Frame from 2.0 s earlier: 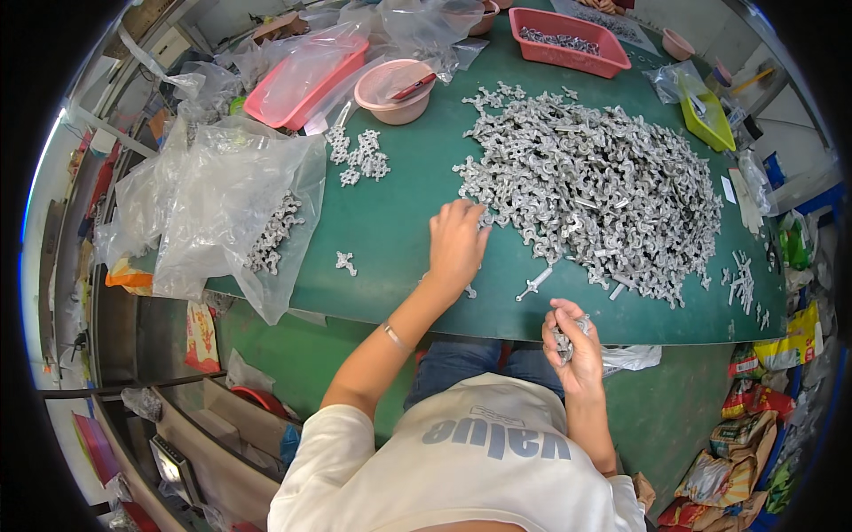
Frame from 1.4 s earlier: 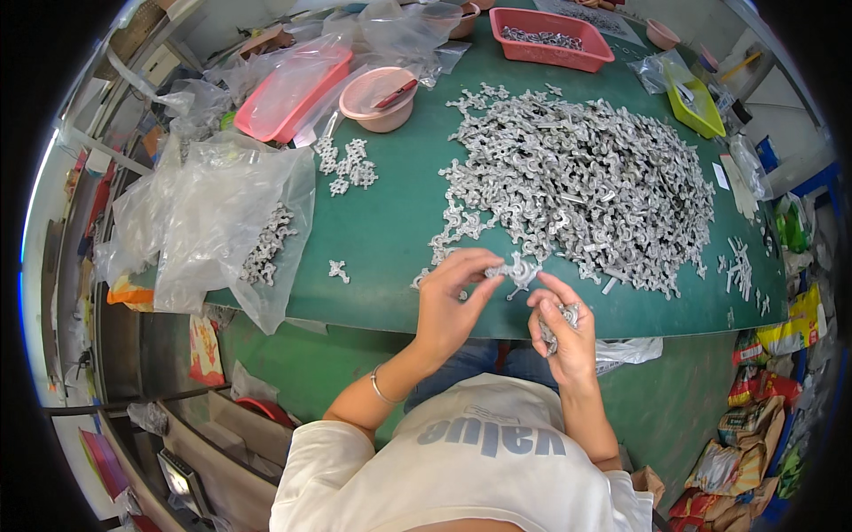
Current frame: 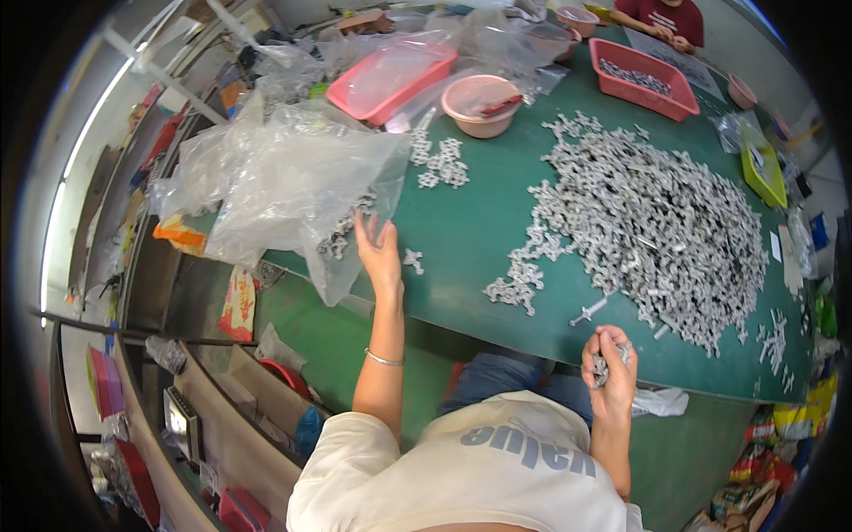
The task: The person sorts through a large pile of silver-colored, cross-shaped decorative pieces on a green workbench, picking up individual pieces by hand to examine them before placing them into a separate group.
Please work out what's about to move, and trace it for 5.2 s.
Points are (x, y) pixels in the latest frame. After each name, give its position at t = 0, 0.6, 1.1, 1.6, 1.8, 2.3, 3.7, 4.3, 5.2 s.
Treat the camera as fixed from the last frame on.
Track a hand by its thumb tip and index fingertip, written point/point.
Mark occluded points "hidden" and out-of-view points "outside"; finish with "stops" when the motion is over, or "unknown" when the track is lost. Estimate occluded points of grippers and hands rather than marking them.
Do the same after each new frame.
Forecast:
handful of silver crosses: (604, 366) (612, 370) (616, 360) (625, 377) (626, 378) (629, 380) (632, 402) (614, 372) (623, 374)
silver cross piece: hidden (551, 249) (590, 320) (601, 351) (599, 351) (603, 355) (606, 369) (609, 340) hidden
left hand: (389, 226)/(364, 214) (544, 266)/(546, 246) (577, 336)/(592, 303) (589, 353)/(594, 328) (593, 334)/(592, 333) (593, 336)/(598, 336) (611, 338)/(616, 333) (560, 262)/(556, 247) (609, 333)/(623, 324)
right hand: (607, 333)/(599, 329) (618, 337)/(611, 333) (603, 336)/(599, 323) (621, 351)/(613, 349) (628, 345)/(616, 357) (630, 356)/(621, 359) (608, 396)/(621, 388) (619, 347)/(607, 332) (636, 348)/(623, 328)

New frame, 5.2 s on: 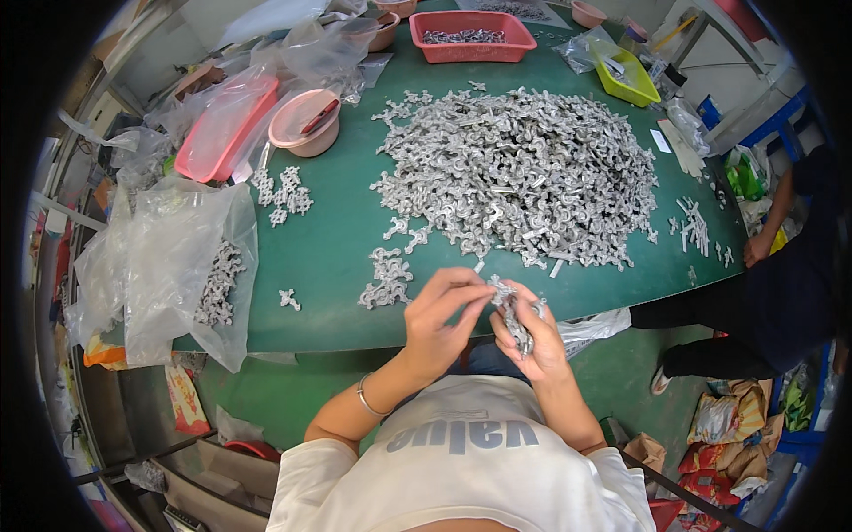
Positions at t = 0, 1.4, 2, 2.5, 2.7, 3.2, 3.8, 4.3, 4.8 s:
handful of silver crosses: (519, 330) (547, 342) (547, 347) (547, 345) (544, 344) (542, 346) (540, 345) (564, 356) (554, 326)
silver cross piece: (501, 293) (514, 326) (515, 334) (514, 339) (515, 339) (515, 333) (514, 333) hidden hidden
left hand: (482, 298)/(488, 284) (487, 335)/(494, 330) (482, 336)/(493, 351) (481, 332)/(499, 355) (485, 336)/(502, 361) (489, 341)/(497, 347) (491, 345)/(500, 353) (530, 357)/(538, 359) (482, 357)/(483, 355)
right hand: (520, 299)/(501, 285) (524, 330)/(514, 310) (532, 333)/(513, 317) (538, 326)/(521, 315) (530, 326)/(514, 326) (532, 323)/(526, 337) (535, 320)/(520, 320) (578, 337)/(560, 331) (568, 305)/(563, 304)

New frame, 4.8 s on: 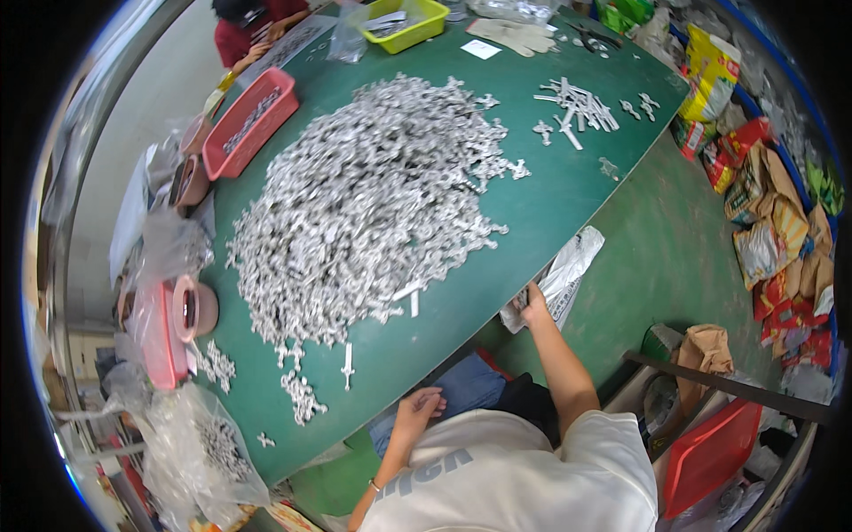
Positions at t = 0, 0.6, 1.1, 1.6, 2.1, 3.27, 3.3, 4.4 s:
handful of silver crosses: (519, 305) (563, 289) hidden hidden hidden hidden hidden hidden
silver cross piece: hidden hidden hidden hidden (302, 350) (298, 433) (297, 434) (298, 442)
left hand: (438, 398)/(442, 392) (426, 393)/(429, 394) (434, 401)/(435, 392) (336, 420)/(313, 410) (330, 414)/(305, 403) (318, 460)/(270, 437) (319, 460)/(271, 437) (327, 474)/(267, 442)
right hand: (521, 276)/(515, 277) (574, 281)/(586, 289) (559, 289)/(561, 279) (375, 357)/(360, 343) (313, 359)/(302, 358) (319, 444)/(311, 443) (319, 446)/(310, 446) (323, 457)/(315, 458)

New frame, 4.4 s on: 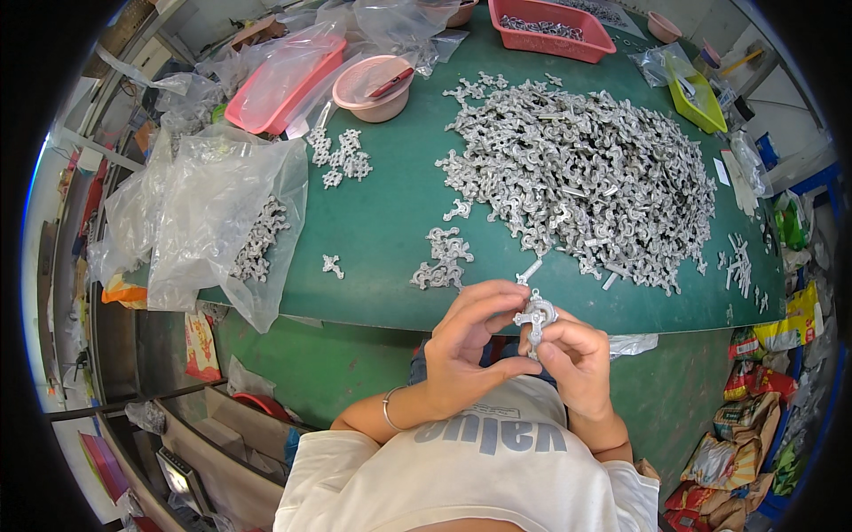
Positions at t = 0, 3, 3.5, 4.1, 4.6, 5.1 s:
silver cross piece: (537, 318) (729, 295) (654, 340) (649, 344) (644, 344) (641, 342)
right hand: (534, 349)/(525, 345) (726, 310)/(734, 302) (652, 353)/(662, 350) (648, 355)/(669, 342) (645, 359)/(664, 345) (643, 358)/(662, 344)

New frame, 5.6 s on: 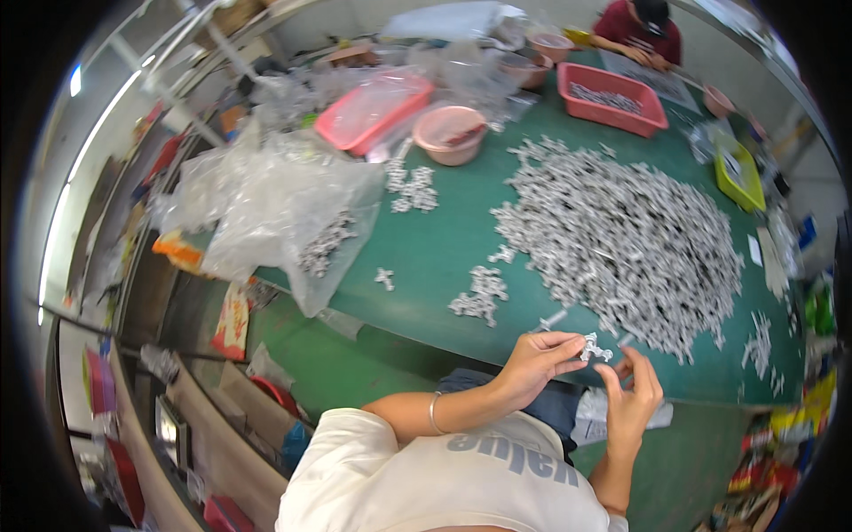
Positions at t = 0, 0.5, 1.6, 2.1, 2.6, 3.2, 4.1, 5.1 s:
silver cross with long stem: (552, 321) (552, 321) (552, 321) (552, 321) (536, 316) (518, 312) (624, 324) (632, 328)
left hand: (573, 343)/(584, 342) (346, 239)/(345, 233) (527, 267)/(546, 243) (495, 287)/(511, 270) (551, 321)/(567, 303) (502, 294)/(511, 283) (603, 305)/(605, 296) (569, 290)/(573, 284)
right hand: (602, 367)/(625, 351) (574, 361)/(581, 353) (550, 310)/(558, 292) (603, 261)/(605, 252) (607, 263)/(605, 254) (513, 321)/(536, 309) (624, 333)/(638, 327) (628, 330)/(637, 330)

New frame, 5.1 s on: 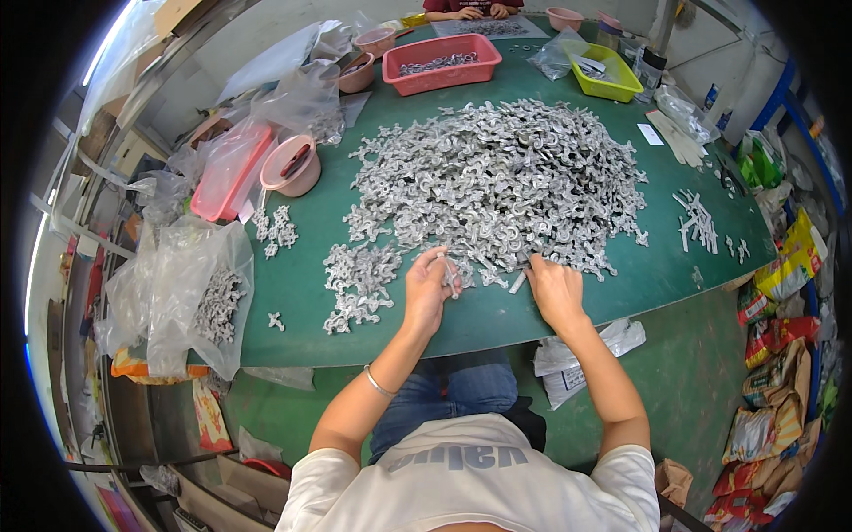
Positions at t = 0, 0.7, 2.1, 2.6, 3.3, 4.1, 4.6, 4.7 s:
silver cross with long stem: (530, 267) (553, 284) (539, 276) (545, 271) (507, 296) (480, 290) (517, 298) (520, 299)
flat silver stemmed piece: (518, 282) (538, 293) hidden hidden hidden hidden hidden hidden
silver cross with long stem: hidden hidden (406, 249) (401, 242) (458, 281) (473, 272) (519, 261) (529, 260)
left hand: (441, 258)/(445, 251) (466, 253)/(460, 242) (421, 254)/(421, 258) (405, 244)/(406, 240) (433, 259)/(449, 263) (471, 290)/(460, 253) (460, 268)/(457, 241) (461, 268)/(465, 256)
right hand: (528, 271)/(538, 268) (556, 290)/(570, 286) (543, 286)/(549, 277) (543, 277)/(545, 276) (501, 260)/(489, 264) (486, 272)/(469, 270) (520, 269)/(511, 270) (525, 269)/(520, 263)

